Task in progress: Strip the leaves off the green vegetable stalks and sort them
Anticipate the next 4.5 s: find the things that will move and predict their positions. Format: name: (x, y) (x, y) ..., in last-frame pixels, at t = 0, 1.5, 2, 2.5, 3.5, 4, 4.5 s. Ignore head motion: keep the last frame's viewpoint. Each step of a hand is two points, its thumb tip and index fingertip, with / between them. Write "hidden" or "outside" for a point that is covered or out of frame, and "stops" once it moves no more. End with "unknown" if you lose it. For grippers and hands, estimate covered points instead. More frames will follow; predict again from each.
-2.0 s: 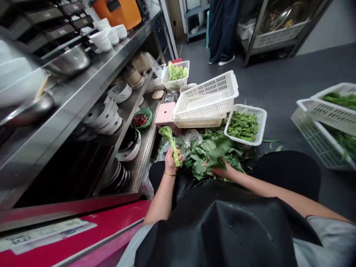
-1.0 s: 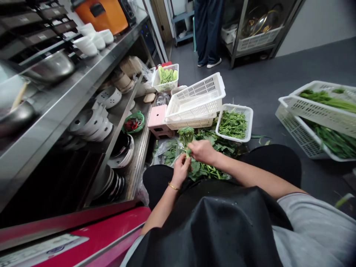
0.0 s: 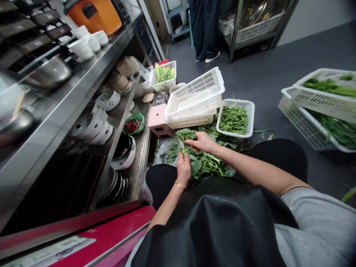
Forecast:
thick green vegetable stalk: (184, 146) (189, 148) (193, 154) (190, 143) (225, 130) hidden hidden
left hand: (187, 154)/(188, 159) (185, 141)/(192, 146) (195, 146)/(195, 156) (189, 136)/(192, 146) (218, 132)/(222, 131) unknown
right hand: (186, 141)/(190, 143) (188, 133)/(190, 132) (193, 145)/(194, 146) (222, 114)/(230, 110) (229, 153)/(232, 156) outside (230, 138)/(227, 137)

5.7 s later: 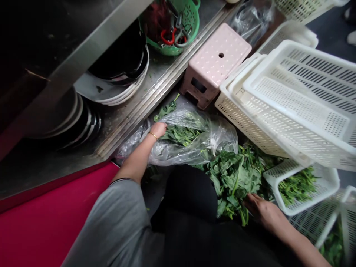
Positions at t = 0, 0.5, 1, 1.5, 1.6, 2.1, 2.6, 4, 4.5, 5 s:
thick green vegetable stalk: (179, 135) (175, 137) (188, 121) outside outside outside outside outside outside outside
left hand: (166, 131)/(167, 130) (179, 147)/(184, 141) (172, 138)/(176, 124) outside outside outside outside outside outside outside

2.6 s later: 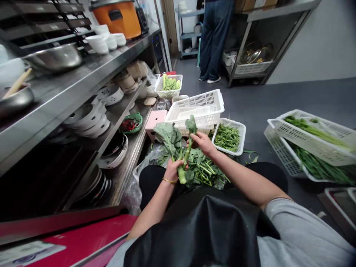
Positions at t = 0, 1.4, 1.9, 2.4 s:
thick green vegetable stalk: (178, 159) (183, 159) (186, 164) (185, 162)
large dark green leaf: (167, 136) (169, 136) (178, 141) (173, 141)
left hand: (185, 160)/(185, 158) (189, 163)/(188, 161) (189, 166)/(193, 163) (189, 164)/(192, 163)
right hand: (187, 137)/(188, 139) (197, 139)/(200, 143) (199, 141)/(195, 140) (197, 165)/(199, 161)

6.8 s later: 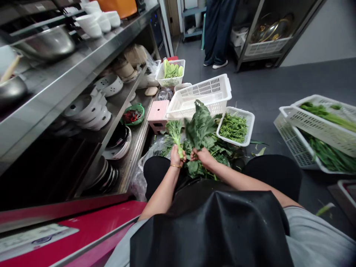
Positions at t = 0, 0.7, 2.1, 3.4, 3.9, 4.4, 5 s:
thick green vegetable stalk: (178, 142) (184, 145) (190, 146) (192, 143) (188, 144) (194, 142) (194, 140)
large dark green leaf: (200, 125) (190, 114) hidden hidden hidden hidden hidden
bunch of small green sprigs: hidden hidden hidden (200, 133) (195, 178) (193, 156) (201, 129)
left hand: (178, 143)/(181, 147) (189, 144)/(189, 147) (187, 149)/(193, 154) (196, 159)/(193, 148) (199, 155)/(195, 150) (196, 157)/(195, 150) (192, 157)/(191, 149)
right hand: (190, 148)/(192, 152) (196, 141)/(196, 143) (193, 148)/(201, 149) (193, 138)/(195, 133) (195, 165)/(194, 165) (192, 158)/(192, 156) (194, 132)/(200, 134)

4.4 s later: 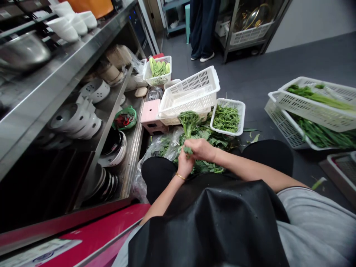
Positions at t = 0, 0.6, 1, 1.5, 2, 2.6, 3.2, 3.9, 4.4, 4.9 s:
thick green vegetable stalk: (188, 137) (187, 135) (189, 155) (181, 147) (188, 154) (193, 155) (199, 154) (196, 150) (191, 147) (193, 157)
bunch of small green sprigs: (188, 151) (193, 123) (190, 143) (214, 124) (197, 172) (208, 134) (209, 134) (216, 137) (201, 131) (194, 134)
left hand: (191, 151)/(189, 145) (188, 152)/(186, 144) (188, 146)/(189, 149) (170, 131)/(185, 139) (182, 141)/(191, 147) (185, 140)/(195, 144) (193, 143)/(201, 144) (197, 151)/(193, 144) (197, 149)/(190, 141) (195, 146)/(193, 142)
right hand: (187, 153)/(187, 151) (186, 127)/(192, 129) (187, 146)/(190, 146) (198, 135)/(197, 135) (201, 164)/(201, 165) (201, 146)/(200, 145) (201, 148)/(201, 148) (205, 148)/(205, 147) (193, 136)/(199, 138) (190, 137)/(195, 137)

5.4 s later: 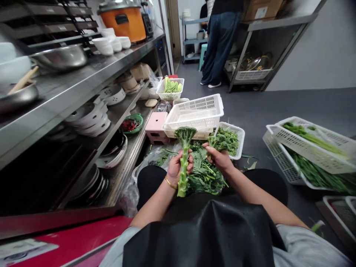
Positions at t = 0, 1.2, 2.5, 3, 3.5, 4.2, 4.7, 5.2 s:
thick green vegetable stalk: (184, 162) (181, 159) (187, 166) (171, 153) (180, 154) outside hidden hidden
bunch of small green sprigs: (219, 142) (210, 139) hidden (237, 136) hidden hidden hidden hidden
left hand: (184, 152)/(190, 152) (182, 150)/(182, 147) (186, 143)/(189, 145) (168, 141)/(174, 142) (180, 143)/(183, 145) (209, 163)/(208, 164) (211, 167)/(212, 166) (165, 142)/(163, 143)

